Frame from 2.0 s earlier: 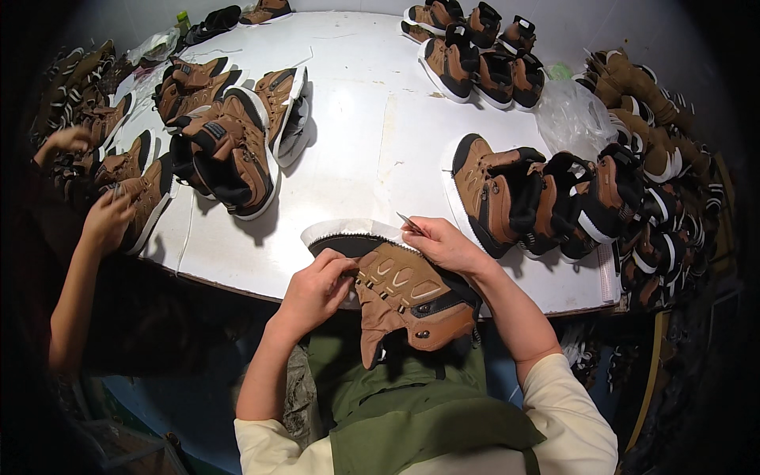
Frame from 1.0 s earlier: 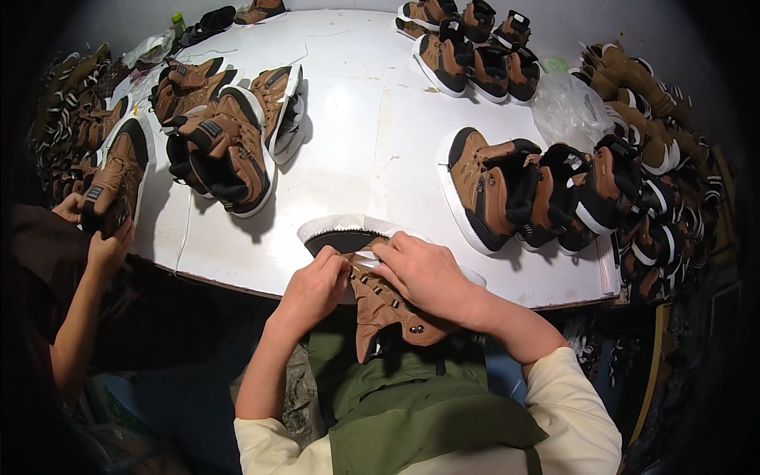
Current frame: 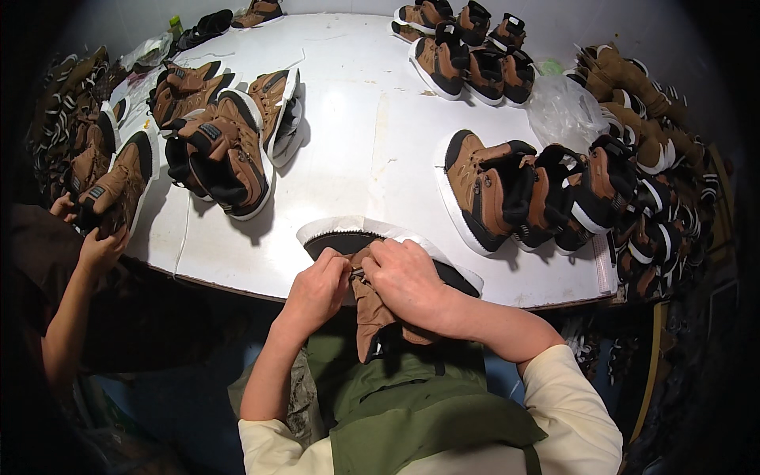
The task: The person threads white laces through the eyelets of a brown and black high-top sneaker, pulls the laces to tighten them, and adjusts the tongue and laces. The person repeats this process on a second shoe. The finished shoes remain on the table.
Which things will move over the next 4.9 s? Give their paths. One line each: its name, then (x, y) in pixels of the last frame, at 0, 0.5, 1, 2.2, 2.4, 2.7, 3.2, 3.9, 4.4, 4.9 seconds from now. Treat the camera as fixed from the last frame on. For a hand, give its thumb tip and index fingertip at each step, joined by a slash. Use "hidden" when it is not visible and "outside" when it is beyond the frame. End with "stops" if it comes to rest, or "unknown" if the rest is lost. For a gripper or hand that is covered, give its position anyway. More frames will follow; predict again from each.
small metal thread snips: (360, 271) (359, 271) (454, 214) (431, 240) (431, 239) (429, 239) (431, 240) (426, 242) stops
left hand: (345, 276)/(344, 268) (343, 273)/(342, 266) (319, 362)/(311, 363) (361, 285)/(358, 278) (364, 290)/(363, 281) (362, 280)/(362, 271) (375, 276)/(377, 264) (374, 272)/(376, 267) stops
right hand: (377, 276)/(377, 274) (376, 277)/(374, 271) (443, 222)/(445, 221) (420, 244)/(432, 253) (420, 243)/(431, 252) (419, 244)/(431, 252) (420, 244)/(433, 252) (418, 247)/(423, 251) stops

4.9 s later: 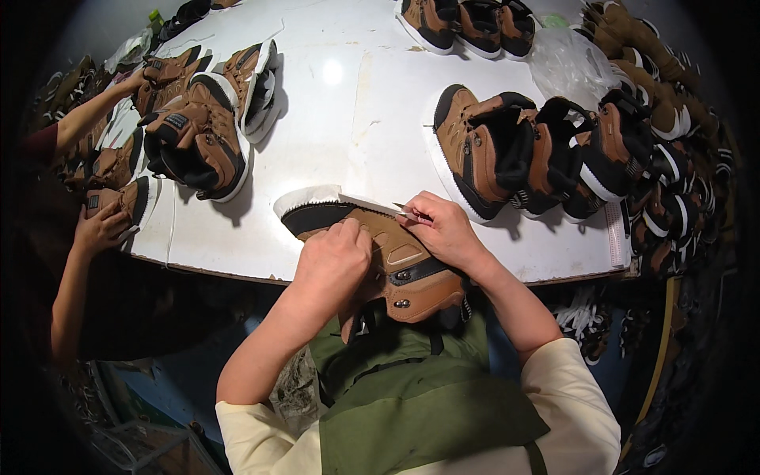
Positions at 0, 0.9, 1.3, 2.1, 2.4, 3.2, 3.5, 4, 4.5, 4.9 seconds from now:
small metal thread snips: (408, 215) (367, 250) (373, 263) (365, 247) (372, 247) (377, 241) (364, 243) stops
left hand: (355, 246)/(355, 246) (345, 248)/(341, 243) (345, 247)/(343, 242) (346, 248)/(341, 242) (343, 250)/(338, 243) (348, 248)/(347, 249) (347, 248)/(346, 243) (347, 248)/(344, 242) (346, 248)/(345, 243) (342, 242)/(338, 239)
right hand: (399, 223)/(406, 218) (376, 253)/(389, 240) (378, 273)/(372, 243) (374, 254)/(382, 241) (382, 255)/(391, 242) (388, 250)/(400, 239) (379, 255)/(383, 242) (378, 249)/(381, 244) (381, 248)/(379, 242) (378, 246)/(376, 239)

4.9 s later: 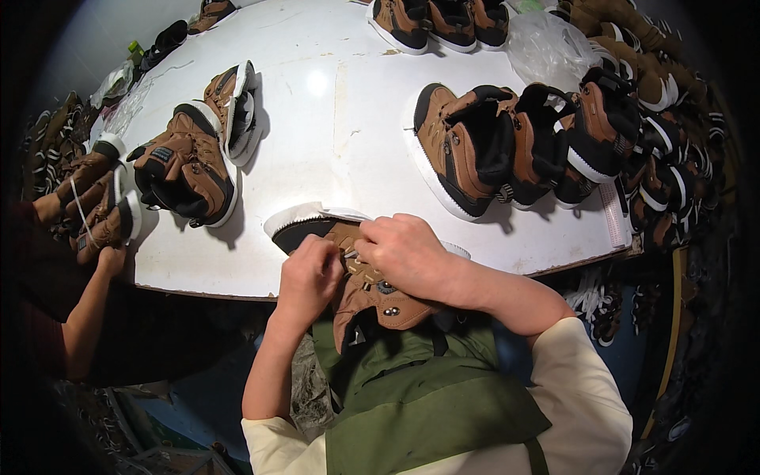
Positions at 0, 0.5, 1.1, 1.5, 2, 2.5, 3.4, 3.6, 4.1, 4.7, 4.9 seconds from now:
brown and black high-top sneaker: (367, 266) (364, 263) (375, 251) (376, 246) (369, 236) (388, 215) (372, 245) (363, 252) (374, 246) (383, 245) (382, 245)
small metal thread snips: (353, 253) (424, 202) (419, 208) (418, 200) (437, 189) hidden hidden (478, 196) (390, 183) stops
left hand: (333, 254)/(330, 252) (313, 350)/(309, 359) (372, 334)/(348, 298) (365, 333)/(353, 293) (384, 335)/(368, 298) (328, 251)/(337, 229) (323, 243)/(328, 236) (326, 245)/(312, 228) (330, 234)/(317, 207) (342, 216)/(346, 204) (343, 207)/(351, 200)
right hand: (369, 255)/(366, 248) (398, 222)/(412, 215) (406, 217)/(418, 222) (405, 210)/(420, 220) (418, 191)/(414, 206) (416, 218)/(397, 223) (432, 209)/(416, 211) (466, 201)/(452, 206) (384, 192)/(386, 195) (381, 199)/(386, 206) (379, 200)/(385, 207)

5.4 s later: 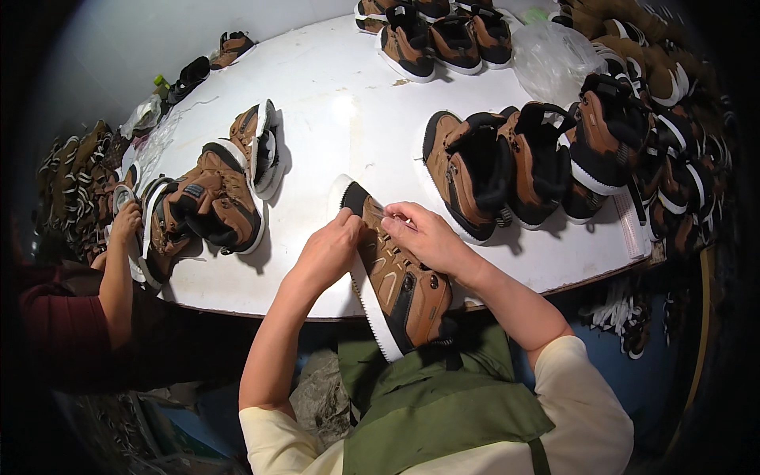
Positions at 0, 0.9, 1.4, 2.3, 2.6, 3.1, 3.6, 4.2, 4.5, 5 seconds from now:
brown and black high-top sneaker: (392, 271) (389, 272) (389, 272) (384, 273) (384, 274) (387, 270) (386, 272) (379, 276) (381, 280) (381, 283)
small metal thread snips: (395, 217) (370, 239) (365, 241) (372, 212) (431, 220) (462, 282) (442, 303) (443, 329) (416, 301) (386, 288)
left hand: (353, 239)/(354, 233) (346, 242)/(349, 234) (347, 240)/(349, 235) (309, 239)/(308, 241) (306, 370)/(300, 375) (369, 272)/(327, 240) (357, 280)/(340, 246) (358, 291)/(346, 259) (366, 293)/(350, 261) (368, 290)/(354, 259)
right hand: (386, 221)/(386, 218) (377, 246)/(380, 235) (374, 247)/(378, 238) (381, 223)/(383, 217) (429, 230)/(431, 224) (436, 279)/(449, 277) (424, 307)/(433, 291) (430, 326)/(430, 313) (414, 297)/(392, 285) (392, 286)/(387, 279)

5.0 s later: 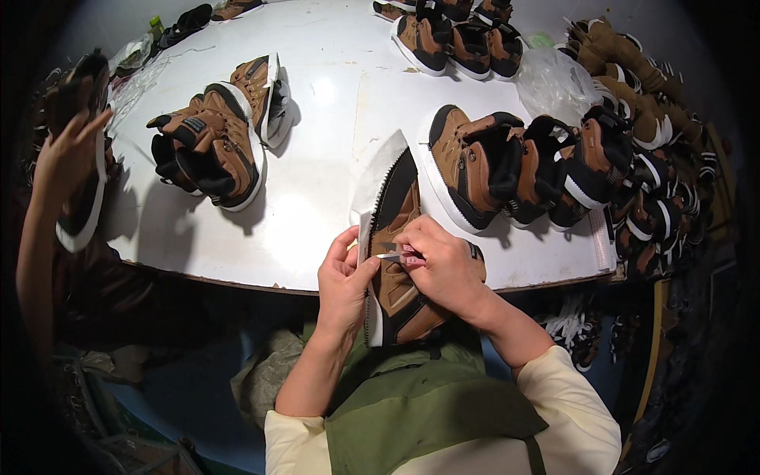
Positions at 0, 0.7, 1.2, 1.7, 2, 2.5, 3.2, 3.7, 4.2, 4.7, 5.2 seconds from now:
small metal thread snips: (398, 256) (417, 216) (409, 208) (406, 210) (400, 222) (400, 224) (394, 228) stops
left hand: (376, 257)/(362, 225) (374, 250)/(349, 213) (365, 242)/(364, 237) (366, 244)/(368, 244) (364, 239)/(367, 237) (360, 246)/(365, 239) (360, 238)/(365, 231) (358, 235)/(362, 229) (357, 245)/(361, 237) (356, 240)/(363, 234) (355, 238)/(361, 232)
right hand: (403, 255)/(401, 247) (411, 222)/(417, 222) (414, 213)/(409, 205) (411, 219)/(407, 207) (407, 233)/(409, 211) (407, 233)/(410, 212) (403, 241)/(408, 224) (394, 244)/(402, 234) (402, 240)/(404, 219) (400, 239)/(408, 231) (397, 241)/(403, 229)

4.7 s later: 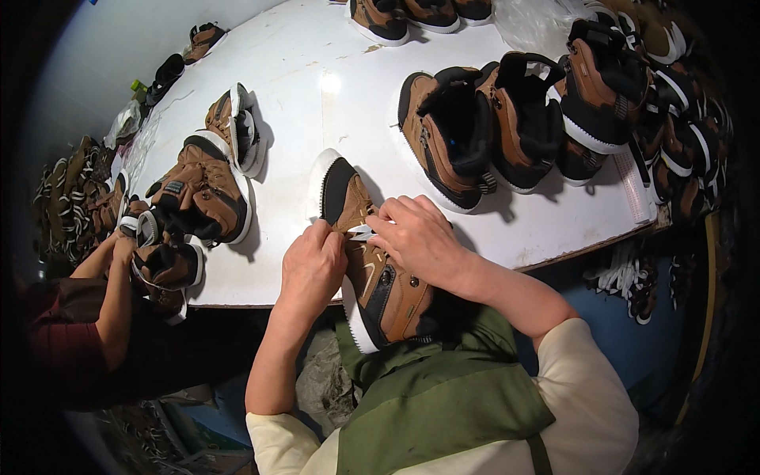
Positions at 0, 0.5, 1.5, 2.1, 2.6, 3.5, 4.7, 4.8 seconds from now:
small metal thread snips: (362, 233) (360, 236) (358, 241) (350, 243) (351, 242) (353, 242) (448, 258) (453, 263)
left hand: (334, 250)/(337, 244) (333, 249)/(334, 243) (337, 249)/(338, 244) (332, 251)/(330, 246) (332, 248)/(331, 244) (336, 252)/(336, 248) (326, 281)/(315, 277) (335, 266)/(313, 256)
right hand: (373, 242)/(380, 232) (372, 244)/(375, 231) (370, 248)/(369, 234) (361, 249)/(364, 237) (363, 247)/(365, 235) (361, 247)/(359, 235) (422, 268)/(433, 260) (424, 273)/(435, 267)

